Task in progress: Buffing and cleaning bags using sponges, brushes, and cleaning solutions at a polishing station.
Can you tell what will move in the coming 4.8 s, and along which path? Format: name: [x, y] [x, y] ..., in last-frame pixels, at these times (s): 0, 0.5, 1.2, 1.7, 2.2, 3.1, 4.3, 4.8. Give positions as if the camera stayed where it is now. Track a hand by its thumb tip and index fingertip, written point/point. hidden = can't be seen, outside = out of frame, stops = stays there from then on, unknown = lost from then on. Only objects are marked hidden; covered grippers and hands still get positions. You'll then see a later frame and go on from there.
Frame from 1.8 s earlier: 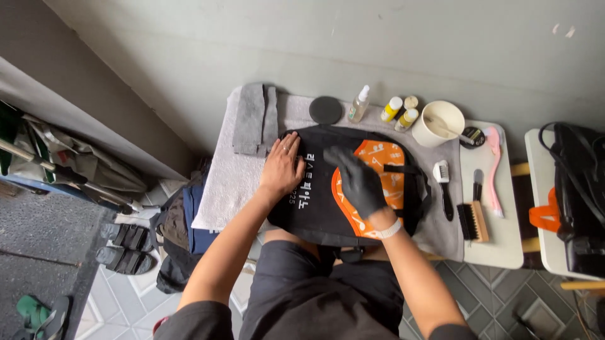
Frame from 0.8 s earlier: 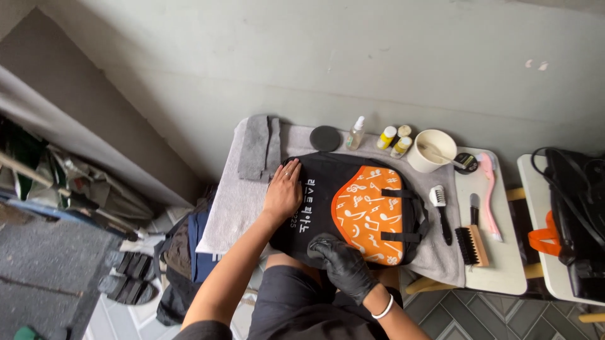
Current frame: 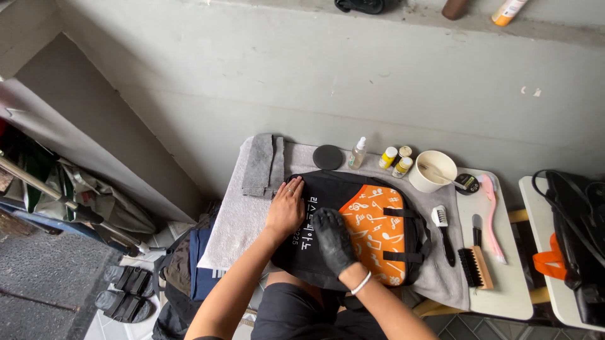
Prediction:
round black sponge pad: [322, 217] [314, 234] [347, 266] [351, 176] [306, 202] [337, 204] [332, 245] [305, 194]
left hand: [302, 201]/[303, 180] [300, 200]/[302, 182] [301, 199]/[303, 182] [287, 216]/[287, 198] [284, 215]/[289, 196] stops
right hand: [323, 232]/[314, 214] [315, 243]/[303, 229] [355, 265]/[339, 263] [345, 180]/[341, 171] [300, 211]/[295, 199] [340, 210]/[334, 197] [334, 249]/[323, 244] [298, 204]/[293, 197]

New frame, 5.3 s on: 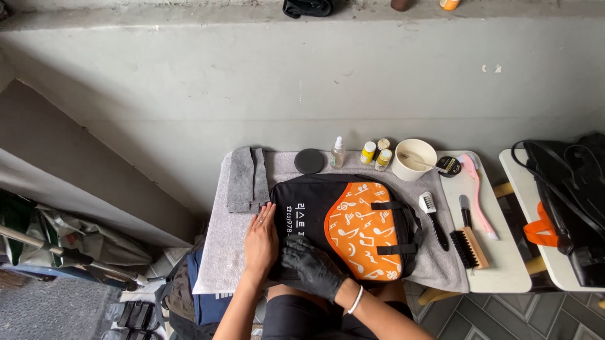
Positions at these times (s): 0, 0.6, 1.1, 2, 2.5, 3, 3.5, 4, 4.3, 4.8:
round black sponge pad: [293, 245] [316, 191] [293, 217] [303, 250] [309, 258] [324, 270] [326, 183] [307, 212] [318, 244] [332, 259]
right hand: [293, 265]/[279, 258] [310, 201]/[306, 191] [283, 228]/[282, 218] [291, 274]/[287, 256] [302, 274]/[297, 258] [321, 269]/[313, 262] [321, 186]/[318, 177] [310, 224]/[297, 215] [322, 255]/[309, 251] [339, 269]/[325, 262]

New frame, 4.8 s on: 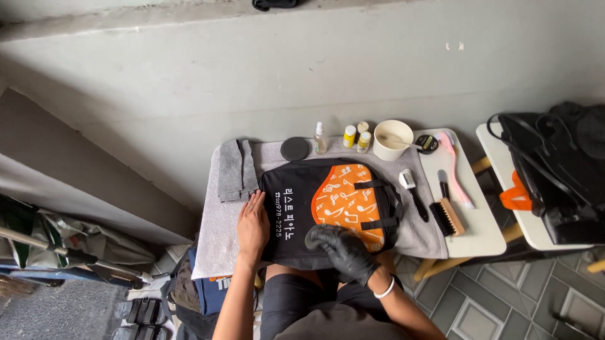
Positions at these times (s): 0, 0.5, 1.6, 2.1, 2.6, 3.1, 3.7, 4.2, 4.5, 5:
round black sponge pad: [317, 237] [312, 171] [303, 219] [279, 209] [309, 229] [277, 231] [326, 253] [278, 244] [309, 246] [287, 169]
right hand: [324, 245]/[310, 240] [308, 173]/[312, 173] [301, 221]/[292, 211] [278, 224]/[268, 215] [323, 237]/[302, 236] [280, 244]/[268, 232] [325, 253]/[325, 258] [281, 260]/[265, 255] [318, 254]/[309, 255] [287, 175]/[279, 160]

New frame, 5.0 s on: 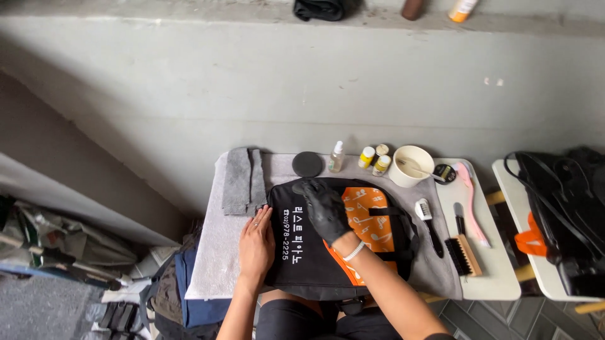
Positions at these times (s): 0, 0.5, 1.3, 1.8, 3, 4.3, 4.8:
round black sponge pad: [303, 188] [288, 226] [290, 235] [289, 241] [321, 266] [292, 201] [300, 215]
right hand: [302, 194]/[295, 178] [291, 233]/[280, 229] [300, 252]/[281, 239] [294, 258]/[287, 242] [318, 281]/[314, 276] [292, 210]/[281, 205] [300, 220]/[292, 212]

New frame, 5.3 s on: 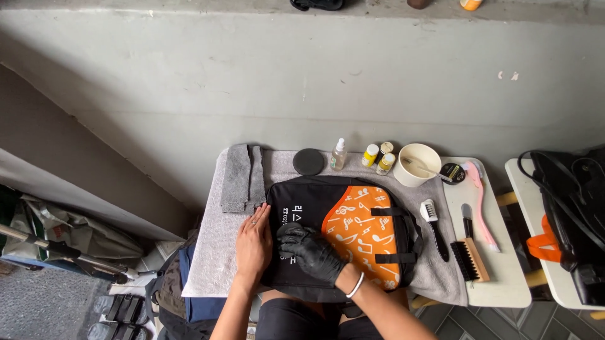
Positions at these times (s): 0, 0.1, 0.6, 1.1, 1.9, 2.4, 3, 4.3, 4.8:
round black sponge pad: [288, 235] [295, 238] [303, 248] [305, 272] [300, 271] [324, 194] [295, 210] [293, 246] [310, 274]
right hand: [293, 254]/[275, 248] [304, 254]/[284, 247] [292, 260]/[288, 253] [302, 290]/[294, 283] [298, 289]/[291, 282] [316, 193]/[325, 194] [292, 217]/[285, 217] [290, 260]/[283, 245] [314, 294]/[303, 280]

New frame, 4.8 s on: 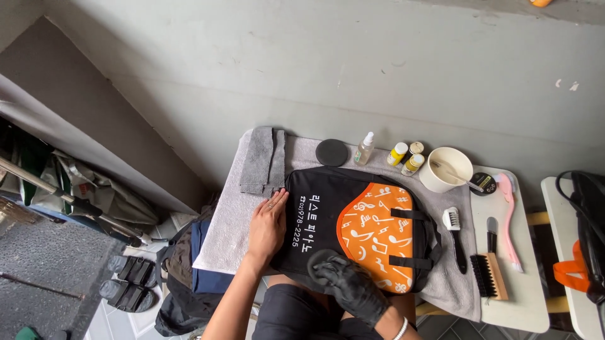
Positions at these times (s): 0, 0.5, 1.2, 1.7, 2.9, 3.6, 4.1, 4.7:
round black sponge pad: [320, 264] [329, 228] [311, 253] [299, 180] [351, 194] [339, 258] [331, 183] [332, 242]
left hand: [283, 208]/[288, 192] [282, 207]/[290, 190] [283, 207]/[290, 191] [277, 206]/[275, 184] [286, 206]/[290, 191] [285, 207]/[287, 192] [307, 205]/[303, 187] [309, 206]/[302, 184]
right hand: [321, 285]/[313, 270] [327, 240]/[323, 216] [291, 266]/[298, 258] [298, 193]/[290, 181] [347, 197]/[346, 190] [348, 264]/[335, 250] [331, 192]/[324, 174] [330, 255]/[322, 240]

